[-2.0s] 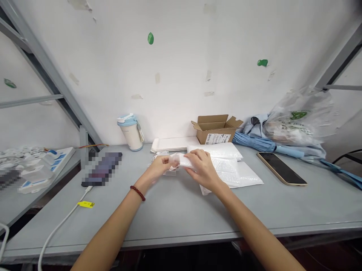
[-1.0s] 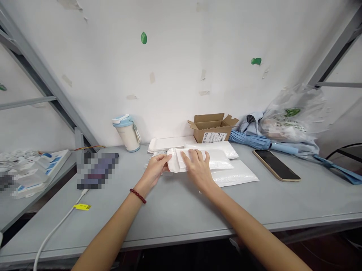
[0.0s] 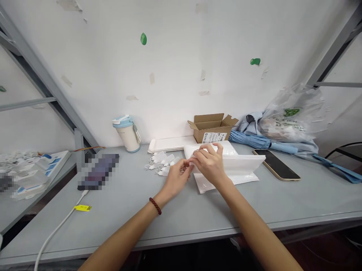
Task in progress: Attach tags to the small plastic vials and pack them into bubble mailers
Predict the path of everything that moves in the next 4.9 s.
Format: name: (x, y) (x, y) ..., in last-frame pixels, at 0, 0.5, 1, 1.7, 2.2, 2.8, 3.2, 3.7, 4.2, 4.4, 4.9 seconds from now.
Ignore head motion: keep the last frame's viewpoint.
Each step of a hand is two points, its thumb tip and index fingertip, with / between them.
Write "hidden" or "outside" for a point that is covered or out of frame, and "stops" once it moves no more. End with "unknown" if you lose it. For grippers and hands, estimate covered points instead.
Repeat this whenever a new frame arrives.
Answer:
white bubble mailer: (173, 143) (173, 143) (173, 143) (173, 143) (173, 143) (175, 141) (171, 142) (186, 150) (196, 150) (194, 151) (209, 160)
left hand: (194, 165)/(194, 167) (204, 176)/(198, 183) (205, 176)/(198, 188) (199, 180)/(197, 185) (172, 149)/(173, 152) (168, 143)/(171, 144) (164, 145)/(167, 146) (191, 165)/(197, 163) (173, 150)/(172, 146) (164, 145)/(162, 140) (185, 166)/(185, 162)
right hand: (192, 154)/(195, 160) (192, 165)/(194, 163) (194, 167)/(193, 163) (189, 165)/(191, 164) (190, 163)/(190, 165) (194, 158)/(195, 162) (194, 156)/(192, 146) (199, 156)/(191, 147) (205, 156)/(194, 146) (204, 158)/(191, 148) (192, 171)/(186, 149)

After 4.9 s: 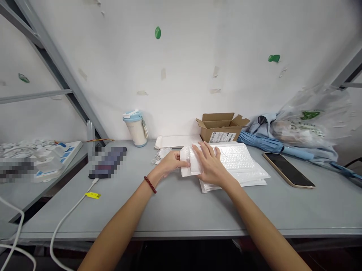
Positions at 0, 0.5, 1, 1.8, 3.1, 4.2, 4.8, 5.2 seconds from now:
small plastic vial: hidden hidden (159, 155) (171, 149) hidden hidden hidden hidden
left hand: (192, 164)/(192, 159) (171, 144)/(170, 151) (160, 155)/(159, 157) (175, 148)/(174, 149) (169, 148)/(168, 151) (187, 164)/(193, 167) (186, 154)/(184, 163) (190, 161)/(195, 150)
right hand: (198, 170)/(193, 146) (202, 161)/(198, 145) (203, 159)/(200, 145) (201, 161)/(197, 148) (201, 160)/(199, 147) (201, 162)/(196, 155) (207, 157)/(195, 149) (207, 158)/(195, 157)

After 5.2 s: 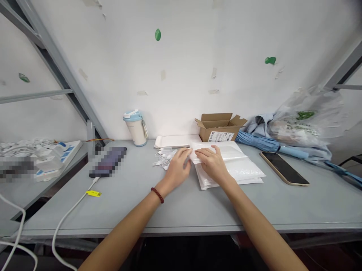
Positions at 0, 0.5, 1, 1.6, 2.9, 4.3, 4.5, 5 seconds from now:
white bubble mailer: (218, 154) (221, 156) (227, 150) (232, 153) (233, 159) (231, 157) (228, 157) (226, 162)
left hand: (189, 160)/(194, 149) (191, 162)/(197, 155) (196, 162)/(199, 164) (204, 168)/(198, 175) (196, 162)/(195, 167) (201, 166)/(195, 164) (193, 161)/(190, 165) (175, 153)/(182, 153)
right hand: (206, 157)/(194, 156) (204, 156)/(197, 160) (205, 150)/(201, 154) (200, 151)/(202, 147) (203, 149)/(206, 153) (198, 157)/(202, 153) (191, 160)/(198, 155) (201, 173)/(201, 162)

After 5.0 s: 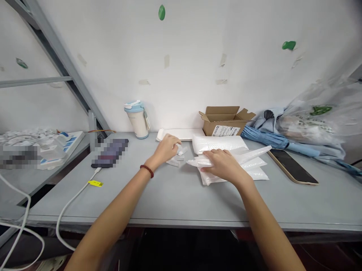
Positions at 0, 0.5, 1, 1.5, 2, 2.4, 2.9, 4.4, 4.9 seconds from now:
white bubble mailer: (230, 158) (236, 160) (231, 165) (230, 164) (231, 165) (227, 160) (229, 161) (221, 153) (226, 144)
small plastic vial: hidden hidden hidden hidden (176, 150) (176, 143) (194, 150) hidden hidden
right hand: (203, 168)/(203, 157) (212, 156)/(205, 152) (200, 172)/(201, 154) (199, 174)/(201, 152) (199, 171)/(204, 150) (200, 163)/(204, 148) (198, 159)/(201, 147) (209, 160)/(197, 145) (212, 149)/(206, 145)

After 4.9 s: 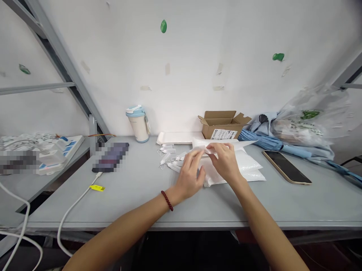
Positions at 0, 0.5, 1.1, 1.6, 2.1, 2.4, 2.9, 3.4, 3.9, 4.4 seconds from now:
white bubble mailer: (225, 147) (237, 154) (236, 163) (238, 162) (240, 161) (227, 138) (222, 139) stops
white bubble mailer: (178, 138) (178, 138) (178, 138) (178, 138) (178, 138) (178, 138) (178, 138) (183, 138) (182, 131) (178, 136)
left hand: (202, 167)/(207, 151) (201, 158)/(204, 159) (209, 168)/(203, 186) (212, 168)/(204, 180) (209, 163)/(203, 170) (203, 143)/(198, 148) (183, 137)/(183, 139) (176, 140)/(178, 143) (170, 129)/(171, 131) (173, 143)/(177, 142)
right hand: (212, 152)/(206, 148) (208, 151)/(203, 156) (200, 160)/(201, 160) (206, 150)/(203, 148) (210, 147)/(205, 148) (217, 144)/(214, 140) (217, 150)/(215, 142) (213, 152)/(211, 144) (213, 152)/(211, 144) (204, 151)/(205, 138)

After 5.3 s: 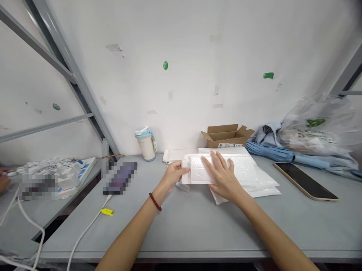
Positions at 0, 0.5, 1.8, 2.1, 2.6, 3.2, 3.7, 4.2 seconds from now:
white bubble mailer: (218, 169) (225, 175) (229, 180) (230, 182) (233, 181) (230, 183) stops
small plastic vial: hidden hidden hidden (188, 180) (189, 184) (193, 173) hidden hidden
left hand: (192, 168)/(192, 166) (193, 168)/(190, 174) (194, 173)/(196, 170) (187, 168)/(189, 169) (184, 184)/(183, 186) (191, 172)/(192, 174) (199, 177)/(202, 176) (198, 173)/(191, 164)
right hand: (212, 179)/(203, 158) (208, 178)/(202, 162) (208, 179)/(203, 165) (209, 175)/(206, 162) (210, 173)/(208, 161) (208, 177)/(204, 165) (208, 180)/(201, 169) (206, 178)/(201, 168)

